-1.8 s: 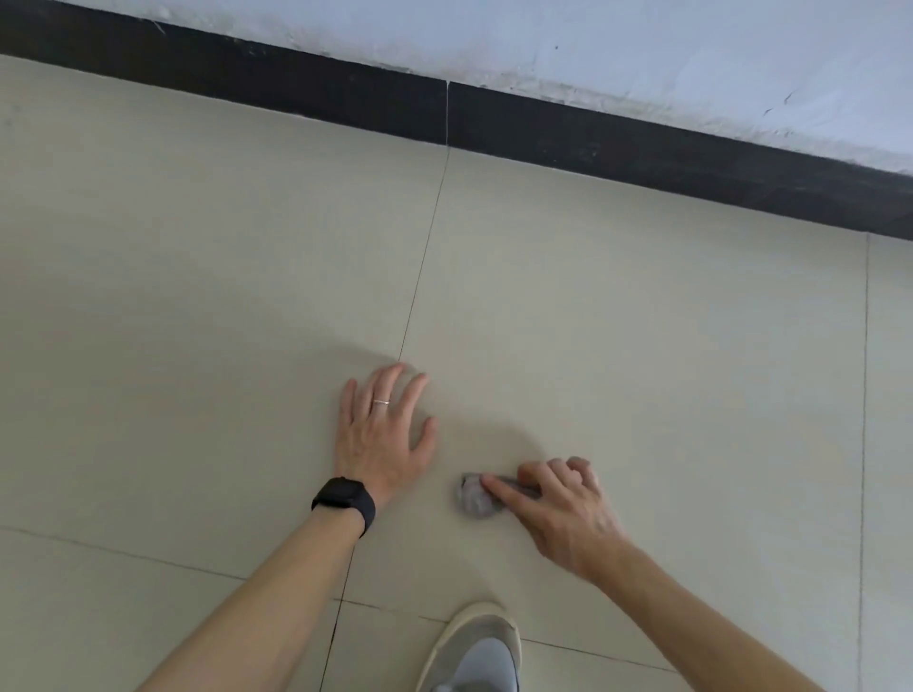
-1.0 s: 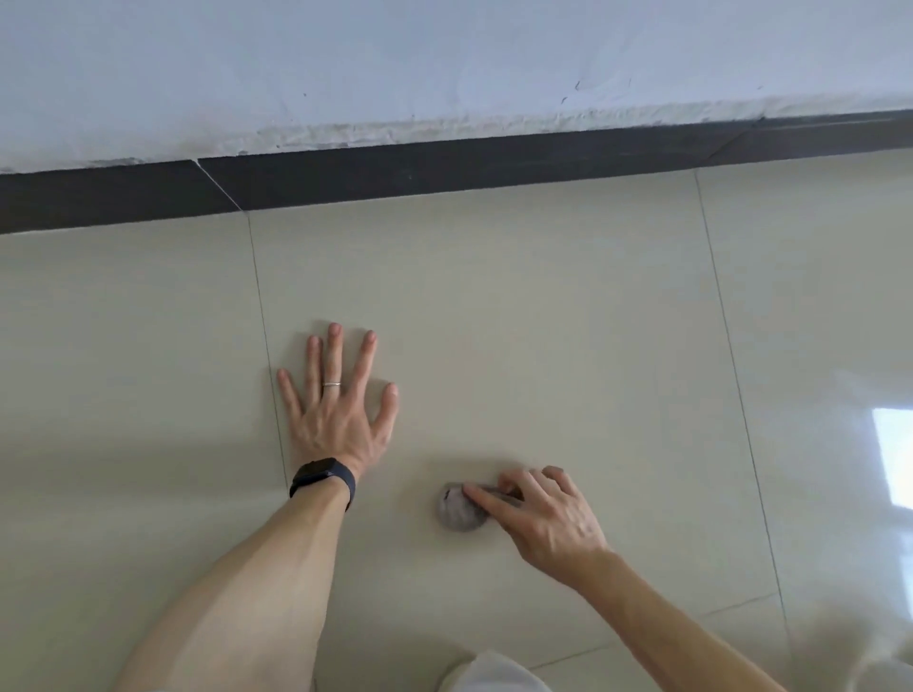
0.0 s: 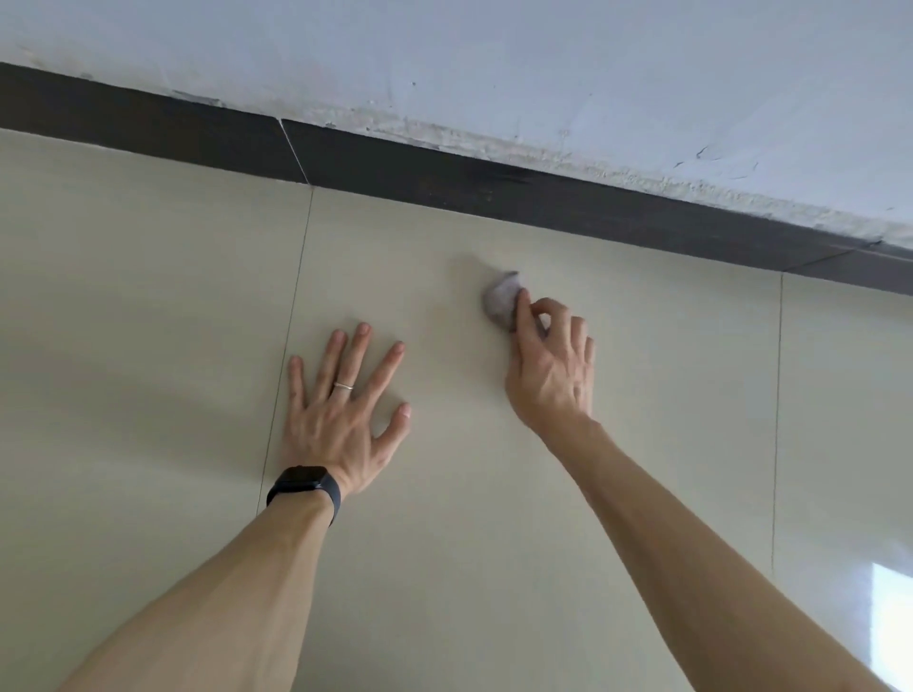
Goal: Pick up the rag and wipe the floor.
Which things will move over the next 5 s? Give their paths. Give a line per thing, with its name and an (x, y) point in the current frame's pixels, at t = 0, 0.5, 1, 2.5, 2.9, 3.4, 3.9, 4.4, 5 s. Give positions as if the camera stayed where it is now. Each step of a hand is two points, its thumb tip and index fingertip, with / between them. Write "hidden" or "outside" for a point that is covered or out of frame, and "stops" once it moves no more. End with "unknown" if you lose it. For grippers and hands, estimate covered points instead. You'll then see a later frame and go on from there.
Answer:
small gray rag: (508, 302) (463, 279) (475, 361) (444, 357) (419, 427) outside (291, 614) (323, 515) (333, 296)
left hand: (399, 405)/(392, 344) (399, 407)/(393, 344) (392, 403)/(391, 345) (387, 395)/(391, 344) (370, 406)/(376, 349) (245, 587)/(222, 532) (241, 587)/(217, 531) (215, 425)/(178, 368) (216, 409)/(170, 351)
right hand: (525, 342)/(532, 296) (489, 314)/(485, 264) (511, 397)/(494, 351) (481, 372)/(452, 340) (456, 445)/(428, 413) outside (335, 592)/(289, 591) (381, 507)/(317, 499) (375, 308)/(341, 275)

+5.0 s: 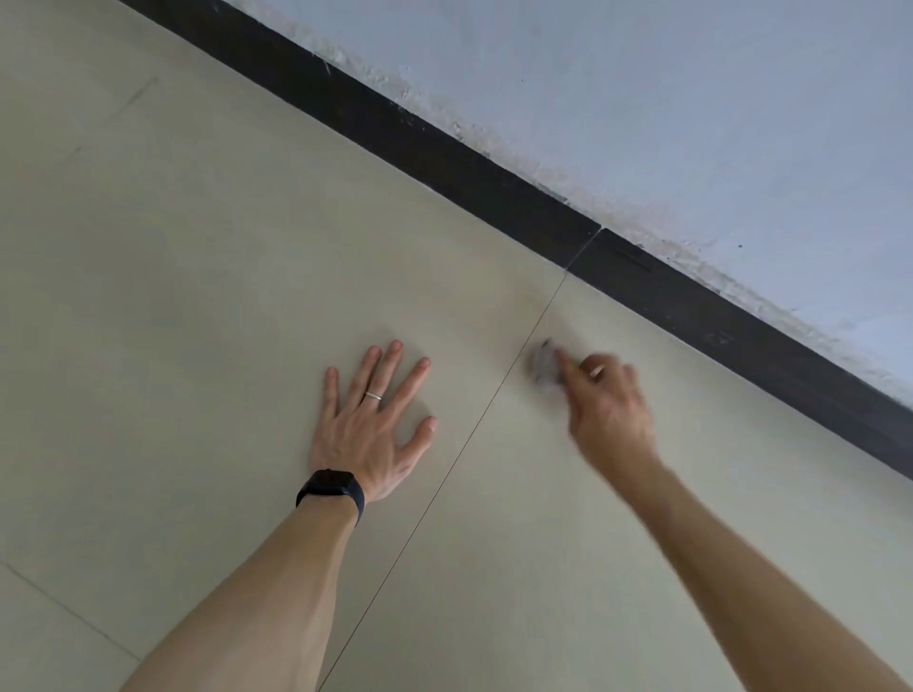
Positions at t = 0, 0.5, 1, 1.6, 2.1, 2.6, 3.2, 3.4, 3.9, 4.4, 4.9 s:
small gray rag: (548, 364) (535, 345) (461, 449) (454, 459) (327, 599) (340, 461) (199, 606) (192, 654) (169, 621) (254, 413) (249, 340)
left hand: (426, 416)/(416, 355) (427, 417)/(417, 354) (419, 414)/(418, 359) (401, 422)/(405, 369) (242, 585)/(224, 529) (235, 584)/(218, 530) outside/(4, 677) outside/(2, 675) outside/(6, 670) (182, 553)/(140, 502) (200, 539)/(147, 495)
right hand: (579, 389)/(566, 350) (575, 361)/(544, 330) (497, 462)/(471, 431) (478, 480)/(459, 447) (362, 603)/(335, 575) (366, 479)/(346, 448) (245, 603)/(197, 589) (238, 641)/(182, 634) (219, 606)/(158, 604) (281, 424)/(257, 391) (266, 353)/(257, 316)

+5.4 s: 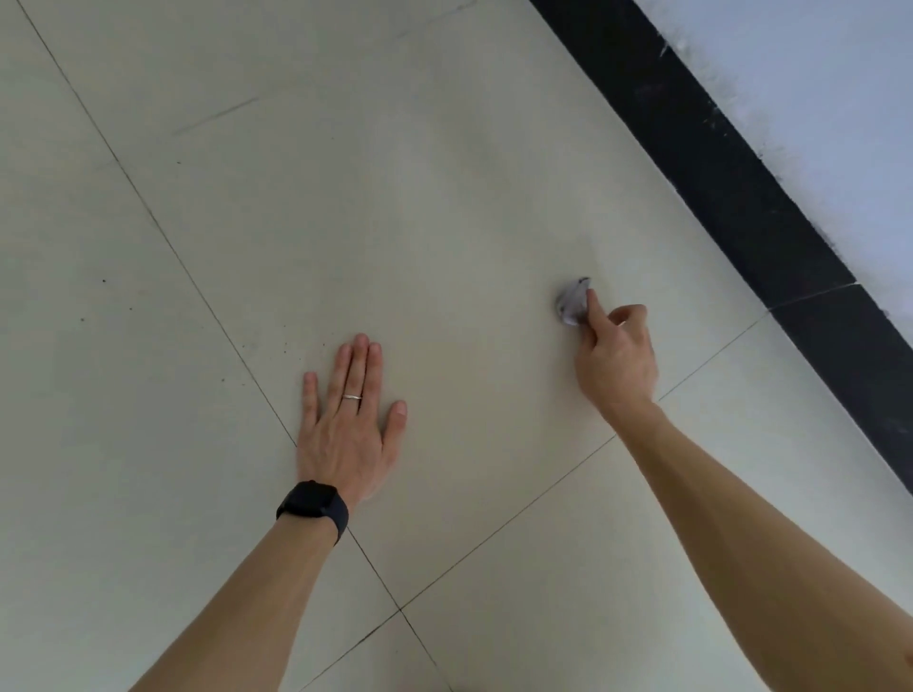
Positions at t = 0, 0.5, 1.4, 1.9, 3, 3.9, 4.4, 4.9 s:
small gray rag: (575, 302) (583, 253) (657, 226) (537, 386) (651, 373) (752, 314) (606, 461) (533, 626)
left hand: (390, 404)/(364, 350) (502, 282)/(492, 230) (501, 286)/(491, 235) (503, 283)/(493, 230) (500, 286)/(490, 233) (502, 285)/(491, 234) (501, 303)/(493, 259) (490, 579)/(486, 507)
right hand: (589, 320)/(588, 290) (605, 259)/(603, 232) (678, 251)/(670, 219) (564, 415)/(550, 374) (663, 407)/(669, 365) (771, 355)/(772, 320) (629, 520)/(626, 462) (572, 664)/(542, 609)

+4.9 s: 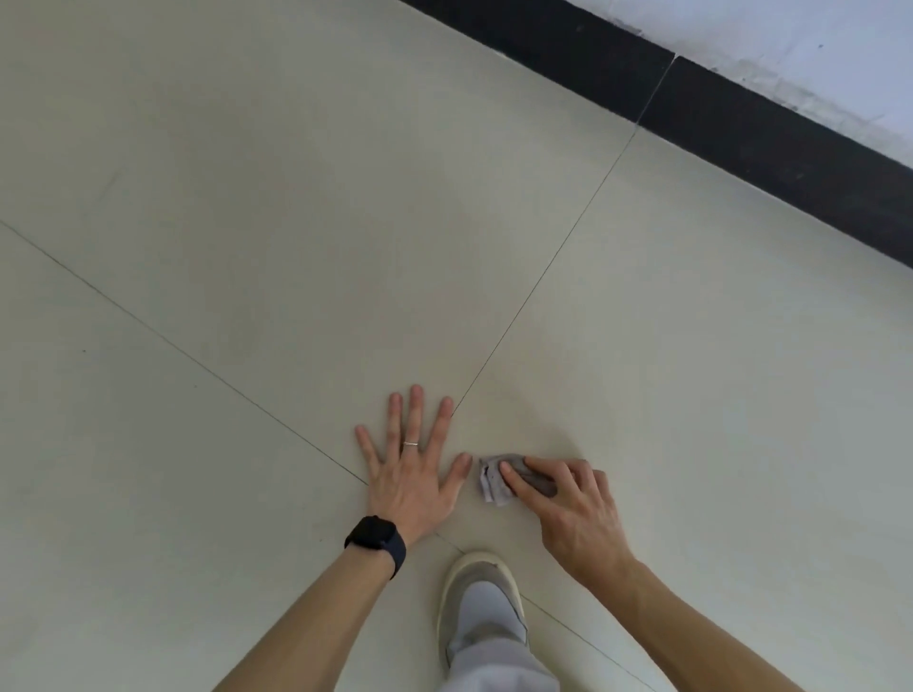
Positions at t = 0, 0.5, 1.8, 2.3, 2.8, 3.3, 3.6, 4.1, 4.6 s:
right hand: (551, 495)/(511, 462) (539, 517)/(513, 471) unknown

